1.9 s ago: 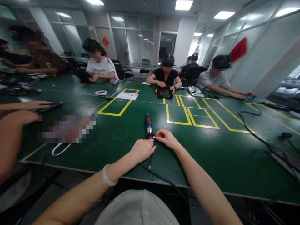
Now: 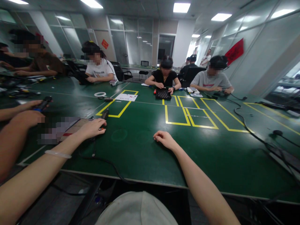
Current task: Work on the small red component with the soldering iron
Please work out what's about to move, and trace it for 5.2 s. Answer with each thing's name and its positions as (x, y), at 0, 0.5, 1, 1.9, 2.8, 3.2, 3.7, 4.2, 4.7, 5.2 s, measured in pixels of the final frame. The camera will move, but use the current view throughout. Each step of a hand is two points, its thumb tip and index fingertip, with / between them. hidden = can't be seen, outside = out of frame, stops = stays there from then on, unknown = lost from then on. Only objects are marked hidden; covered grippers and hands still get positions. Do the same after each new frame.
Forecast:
black and blue corded soldering tool: (103, 119) (101, 120) (100, 122) (100, 122) (100, 122) (100, 122) (100, 122) (99, 123) (115, 124) (148, 128)
left hand: (105, 130)/(105, 127) (102, 127)/(98, 127) (152, 130)/(153, 131) (152, 136)/(153, 134) (152, 137)/(151, 139) (151, 137)/(150, 139) (136, 130)/(136, 129) (95, 137)/(89, 141) (128, 135)/(124, 139) (154, 145)/(150, 148)
right hand: (156, 138)/(154, 138) (156, 138)/(153, 138) (156, 132)/(154, 136) (154, 137)/(155, 133) (155, 138)/(154, 135) (154, 138)/(154, 136) (153, 136)/(154, 134) (155, 132)/(155, 134) (156, 133)/(156, 132) (155, 137)/(156, 136)

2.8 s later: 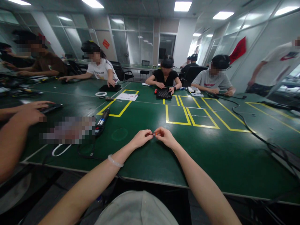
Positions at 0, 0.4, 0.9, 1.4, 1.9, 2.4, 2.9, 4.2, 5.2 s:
black and blue corded soldering tool: (102, 122) (102, 122) (102, 122) (100, 122) (116, 123) (148, 128) (150, 128) (150, 127) (117, 122)
left hand: (152, 136)/(152, 139) (152, 136)/(150, 139) (137, 129)/(137, 128) (97, 136)/(90, 140) (129, 134)/(124, 138) (155, 145)/(151, 147) (155, 146)/(151, 148) (152, 136)/(150, 136) (123, 132)/(122, 134)

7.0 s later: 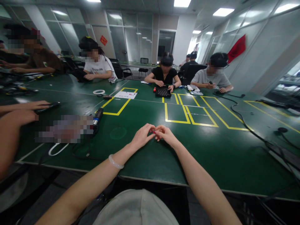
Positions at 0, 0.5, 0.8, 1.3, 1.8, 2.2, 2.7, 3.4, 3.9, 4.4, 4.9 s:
black and blue corded soldering tool: (96, 121) (96, 121) (96, 121) (96, 121) (96, 121) (96, 121) (92, 121) (126, 123) (150, 126) (150, 125) (149, 120)
left hand: (155, 134)/(156, 131) (153, 133)/(153, 132) (153, 133)/(152, 132) (151, 134)/(150, 138) (150, 134)/(149, 137) (108, 134)/(106, 133) (95, 136)/(91, 140) (135, 137)/(131, 138) (155, 144)/(151, 143) (154, 145)/(151, 144) (160, 131)/(160, 126)

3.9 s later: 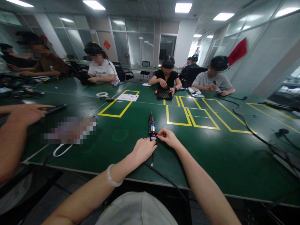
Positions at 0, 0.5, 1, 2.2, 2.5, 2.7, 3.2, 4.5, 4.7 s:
black and blue corded soldering tool: (152, 128) (152, 128) (152, 123) (111, 120) (105, 120) (104, 120) (103, 123) stops
small red component: (158, 136) (157, 137) hidden hidden hidden hidden (142, 130) (156, 132) (157, 132)
left hand: (157, 146)/(153, 146) (156, 147)/(153, 146) (161, 133)/(161, 128) (116, 130)/(115, 132) (107, 129)/(105, 126) (106, 130)/(104, 128) (145, 128)/(146, 127) (156, 134)/(156, 131) (157, 135)/(156, 131)

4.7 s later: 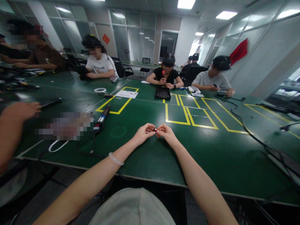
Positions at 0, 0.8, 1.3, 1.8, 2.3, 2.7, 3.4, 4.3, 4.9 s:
black and blue corded soldering tool: (102, 119) (102, 119) (102, 119) (102, 119) (101, 120) (110, 120) (151, 125) stops
left hand: (155, 133)/(155, 129) (154, 132)/(154, 129) (154, 130)/(153, 133) (144, 126)/(147, 127) (96, 133)/(86, 138) (119, 132)/(115, 134) (156, 143)/(151, 145) (152, 138)/(153, 131) (157, 135)/(156, 135)
right hand: (156, 132)/(159, 130) (155, 133)/(156, 130) (156, 129)/(155, 135) (155, 132)/(155, 132) (155, 132)/(156, 133) (155, 133)/(156, 132) (157, 135)/(159, 133) (156, 137)/(156, 135) (159, 134)/(159, 133)

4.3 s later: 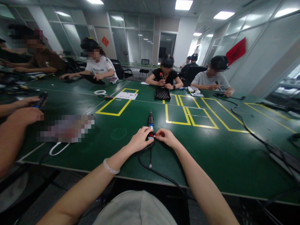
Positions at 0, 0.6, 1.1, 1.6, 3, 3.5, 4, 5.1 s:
black and blue corded soldering tool: (151, 126) (150, 124) (142, 124) hidden (105, 121) stops
left hand: (153, 139)/(154, 132) (157, 136)/(156, 136) (144, 137)/(144, 136) unknown
right hand: (156, 138)/(156, 136) (160, 135)/(159, 135) (158, 136)/(157, 134) (157, 136)/(156, 135) (158, 131)/(159, 131) (156, 133)/(157, 132) (155, 134)/(157, 132) (158, 130)/(158, 135)

